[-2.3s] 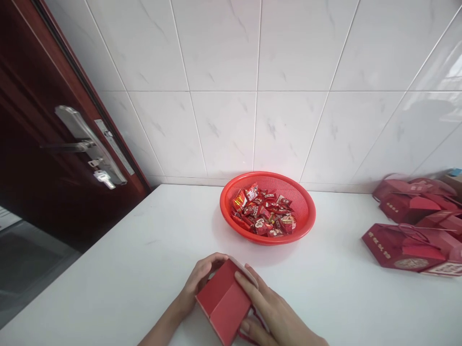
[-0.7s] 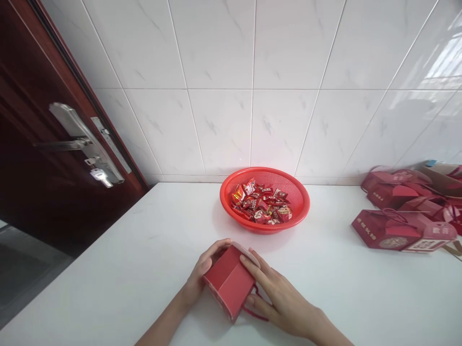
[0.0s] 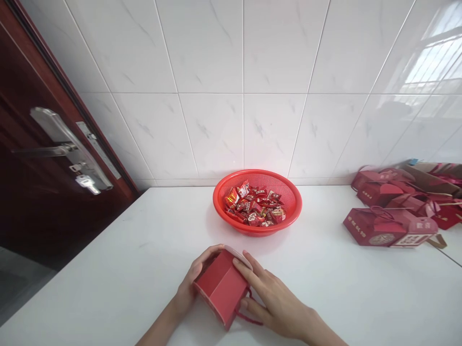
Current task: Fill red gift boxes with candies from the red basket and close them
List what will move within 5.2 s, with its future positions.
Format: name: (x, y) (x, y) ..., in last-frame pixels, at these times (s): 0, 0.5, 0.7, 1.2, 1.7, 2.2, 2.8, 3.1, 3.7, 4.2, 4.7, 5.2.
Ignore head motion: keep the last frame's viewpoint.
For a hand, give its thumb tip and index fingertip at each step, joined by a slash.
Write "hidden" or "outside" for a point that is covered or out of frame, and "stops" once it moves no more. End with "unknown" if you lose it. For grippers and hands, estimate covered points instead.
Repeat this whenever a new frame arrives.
red gift box with cord handles: (224, 287) (223, 289) (223, 289) (227, 286) (232, 280) (235, 278) stops
left hand: (201, 260)/(224, 249) (202, 261)/(222, 250) (202, 262)/(222, 250) (195, 272)/(223, 248) (214, 271)/(222, 243) (222, 264)/(227, 248) (226, 270)/(229, 259) (227, 266)/(229, 262) (229, 266)/(227, 267) stops
right hand: (243, 302)/(231, 261) (244, 306)/(230, 264) (246, 306)/(230, 264) (250, 299)/(236, 259) (260, 280)/(246, 252) (253, 288)/(250, 251) (252, 292)/(245, 266) stops

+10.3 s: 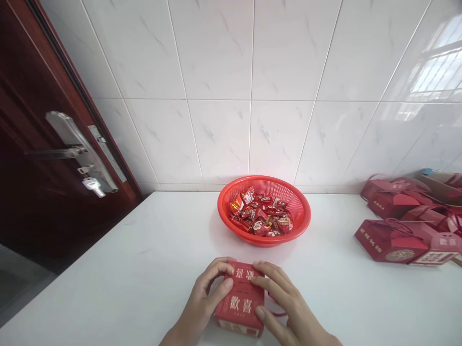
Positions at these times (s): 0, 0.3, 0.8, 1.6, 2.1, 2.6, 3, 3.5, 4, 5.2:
left hand: (232, 276)/(233, 279) (232, 277)/(232, 280) (232, 276)/(232, 279) (232, 276)/(232, 280) (232, 277)/(233, 278) (232, 278)/(234, 270) (233, 275)/(233, 270) (234, 277)/(233, 271) (236, 279)/(235, 272) (217, 268)/(227, 255)
right hand: (258, 307)/(251, 283) (258, 307)/(250, 283) (258, 307)/(250, 283) (258, 307)/(248, 283) (259, 306)/(249, 283) (263, 300)/(259, 269) (268, 278)/(265, 265) (270, 287)/(279, 297) (263, 288)/(269, 294) (259, 283)/(271, 281)

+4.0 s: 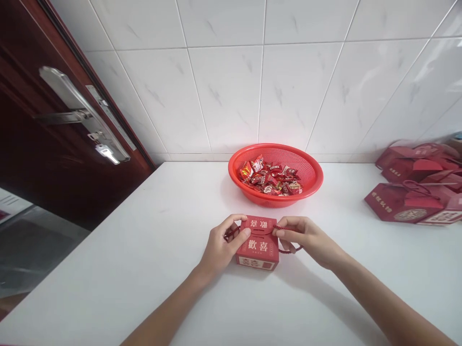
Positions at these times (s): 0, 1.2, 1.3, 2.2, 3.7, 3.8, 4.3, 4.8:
red gift box with cord handles: (258, 243) (259, 236) (260, 233) (259, 233) (259, 232) (259, 232) (260, 231) (257, 234)
left hand: (249, 228)/(247, 224) (233, 215)/(242, 204) (240, 212)/(250, 207) (248, 231)/(249, 210) (248, 232)/(252, 212) (248, 231)/(252, 211) (251, 234)/(250, 210) (253, 237)/(249, 214)
right hand: (275, 233)/(280, 239) (271, 230)/(283, 227) (274, 225)/(280, 226) (266, 231)/(254, 223) (264, 231)/(265, 239) (263, 228)/(262, 235) (256, 217)/(267, 220) (245, 232)/(259, 240)

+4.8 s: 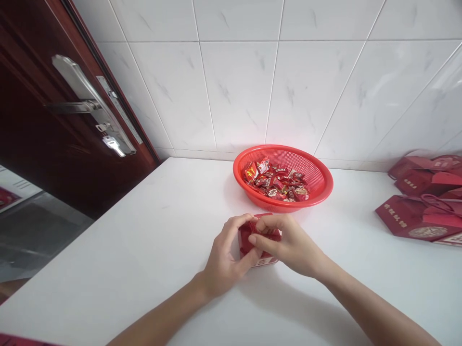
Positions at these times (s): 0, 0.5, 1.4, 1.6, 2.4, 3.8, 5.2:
red gift box with cord handles: (261, 241) (262, 229) (264, 239) (266, 238) (264, 240) (268, 243) (276, 242)
left hand: (256, 244)/(254, 219) (260, 245)/(243, 205) (266, 252)/(257, 221) (258, 246)/(256, 221) (261, 244)/(257, 233) (272, 276)/(268, 217) (273, 275)/(262, 222)
right hand: (248, 238)/(263, 249) (268, 210)/(277, 221) (260, 222)/(271, 223) (260, 221)/(272, 221) (258, 226)/(269, 223) (260, 222)/(271, 223) (272, 223)/(287, 227)

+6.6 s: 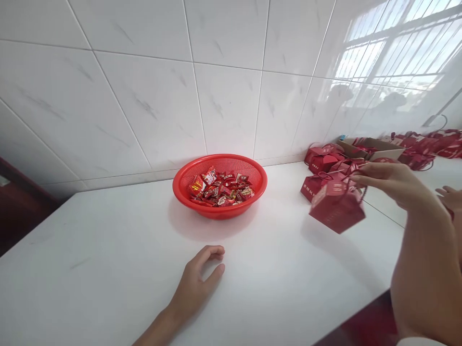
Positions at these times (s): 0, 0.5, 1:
red gift box with cord handles: (337, 207) (349, 203) (357, 200)

